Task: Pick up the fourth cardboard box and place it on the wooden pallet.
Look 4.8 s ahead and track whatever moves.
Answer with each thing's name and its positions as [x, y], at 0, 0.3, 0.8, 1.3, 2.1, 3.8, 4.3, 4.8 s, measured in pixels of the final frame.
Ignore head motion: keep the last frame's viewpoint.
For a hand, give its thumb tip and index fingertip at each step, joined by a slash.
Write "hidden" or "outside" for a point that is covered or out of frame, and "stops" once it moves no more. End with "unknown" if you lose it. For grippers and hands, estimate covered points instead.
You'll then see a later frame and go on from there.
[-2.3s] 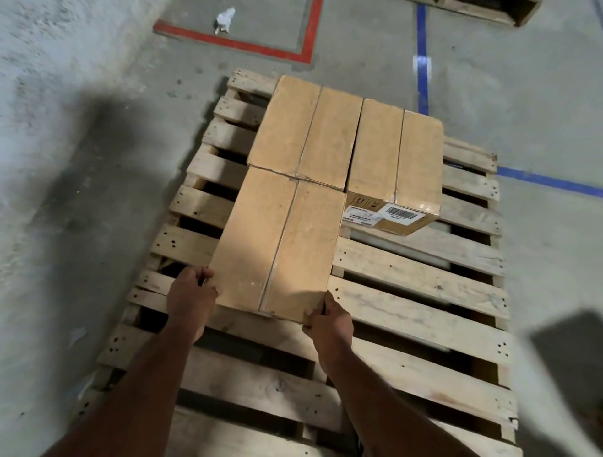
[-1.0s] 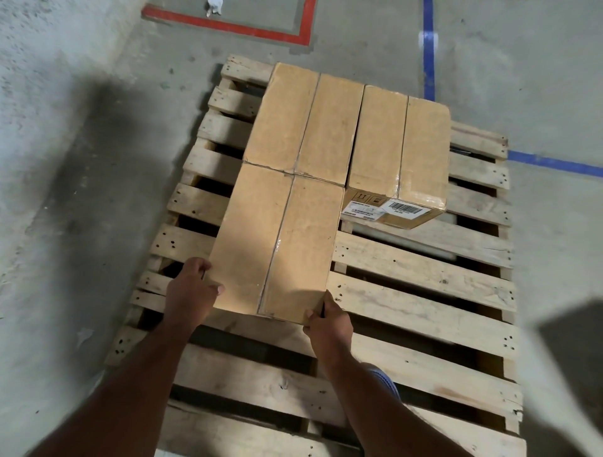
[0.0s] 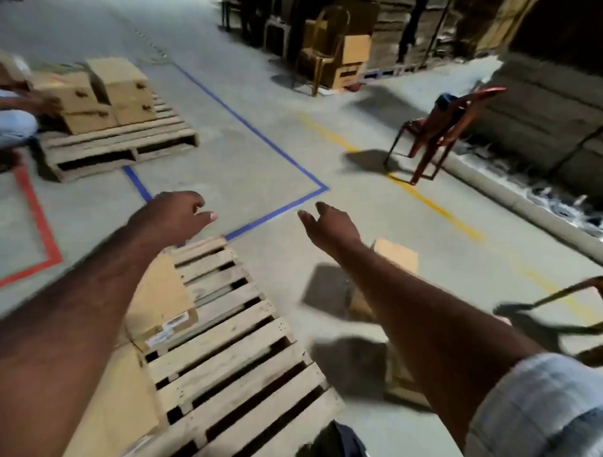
brown cardboard box: hidden [450, 355] [450, 355] [461, 363] [410, 242] hidden [214, 305] [191, 353]
left hand: [216, 216]/[202, 207] [407, 231]/[391, 226] [481, 308]/[465, 300] [468, 316]/[454, 306] [452, 179]/[426, 184] unknown
right hand: [301, 210]/[315, 213] [481, 247]/[487, 255] [485, 354]/[482, 360] [480, 358]/[472, 363] [515, 196]/[491, 221] unknown

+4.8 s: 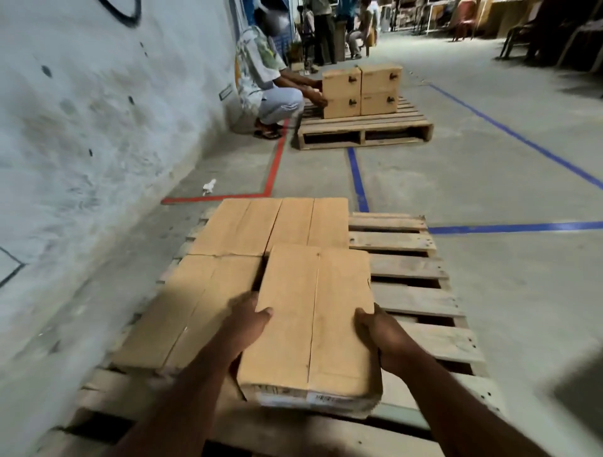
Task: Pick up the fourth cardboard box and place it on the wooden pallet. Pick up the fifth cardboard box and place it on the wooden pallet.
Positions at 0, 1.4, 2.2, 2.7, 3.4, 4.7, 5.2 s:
brown cardboard box: [314, 328] [295, 338] hidden hidden hidden hidden [322, 340]
left hand: [269, 309]/[259, 298] [271, 329]/[257, 310] outside unknown
right hand: [357, 313]/[350, 307] [309, 372]/[338, 329] outside unknown

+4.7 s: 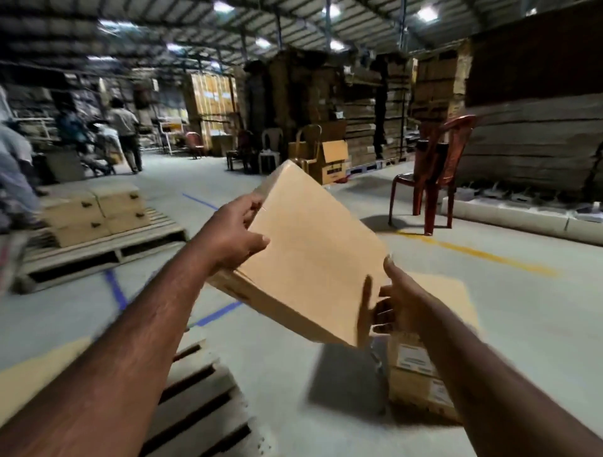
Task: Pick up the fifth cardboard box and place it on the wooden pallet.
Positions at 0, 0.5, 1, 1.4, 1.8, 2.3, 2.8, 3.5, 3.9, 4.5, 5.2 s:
brown cardboard box with PICO logo: [303, 256] [215, 268] [48, 321] [4, 362] outside outside outside outside outside outside outside
left hand: [266, 243]/[268, 200] [130, 245]/[140, 252] outside outside outside outside outside outside outside outside outside
right hand: [385, 257]/[370, 302] [331, 284]/[288, 292] [192, 276]/[172, 285] [107, 366]/[138, 327] [27, 442]/[91, 388] outside outside outside outside outside [56, 328]/[94, 311]

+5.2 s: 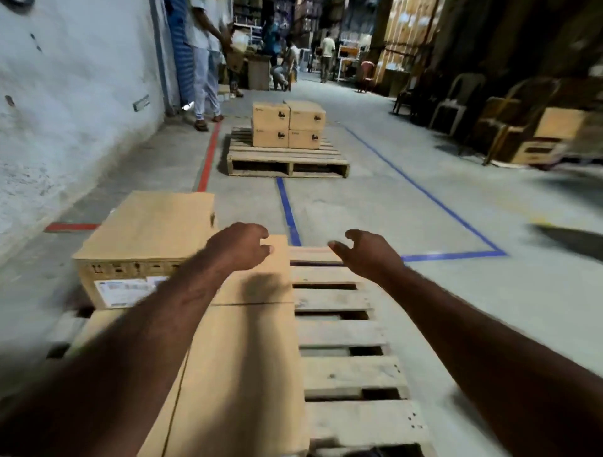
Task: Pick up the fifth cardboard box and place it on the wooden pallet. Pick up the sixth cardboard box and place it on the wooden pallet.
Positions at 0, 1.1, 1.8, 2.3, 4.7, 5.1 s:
cardboard box with tilted barcode label: hidden outside outside outside [386, 310] [303, 225]
left hand: [274, 247]/[267, 234] outside outside outside [255, 203]/[284, 245] [223, 154]/[237, 178]
right hand: [330, 239]/[348, 233] outside outside outside [485, 235]/[419, 241] [369, 175]/[331, 192]

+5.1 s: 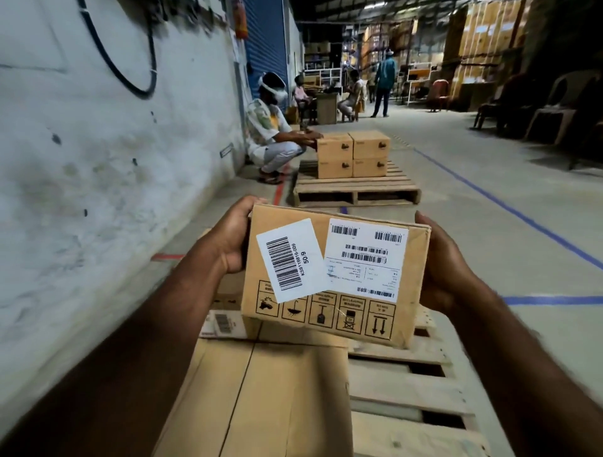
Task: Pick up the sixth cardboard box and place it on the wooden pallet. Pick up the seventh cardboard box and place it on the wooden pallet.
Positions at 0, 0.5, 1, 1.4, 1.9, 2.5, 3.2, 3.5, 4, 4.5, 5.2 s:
cardboard box with tilted barcode label: [335, 275] [303, 271] [298, 277] [298, 277] [295, 280] [295, 279] [300, 298] stops
left hand: [264, 203]/[276, 225] [265, 256]/[268, 258] [278, 289]/[270, 258] [263, 314]/[269, 263] [266, 317]/[262, 281] [272, 311]/[269, 266] [446, 373]/[439, 343] outside outside outside outside
right hand: [417, 216]/[375, 234] [347, 264]/[341, 258] [344, 272]/[336, 265] [313, 241]/[323, 230] [291, 237]/[306, 231] [284, 245]/[300, 234] [523, 403]/[537, 402] outside unknown

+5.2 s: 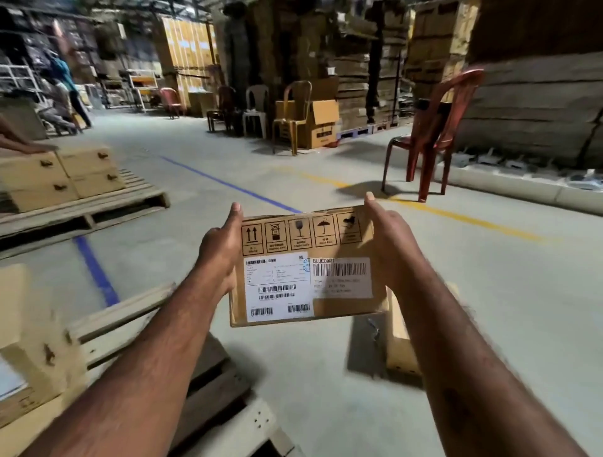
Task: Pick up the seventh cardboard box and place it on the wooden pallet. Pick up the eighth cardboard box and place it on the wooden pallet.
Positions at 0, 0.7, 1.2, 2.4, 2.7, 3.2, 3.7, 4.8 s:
cardboard box with Bluedart label: [306, 266] [144, 356] outside hidden outside outside hidden hidden
left hand: [242, 205]/[256, 232] [19, 284]/[36, 296] unknown
right hand: [364, 191]/[350, 223] [245, 267]/[210, 289] outside outside outside outside outside [472, 350]/[479, 357]

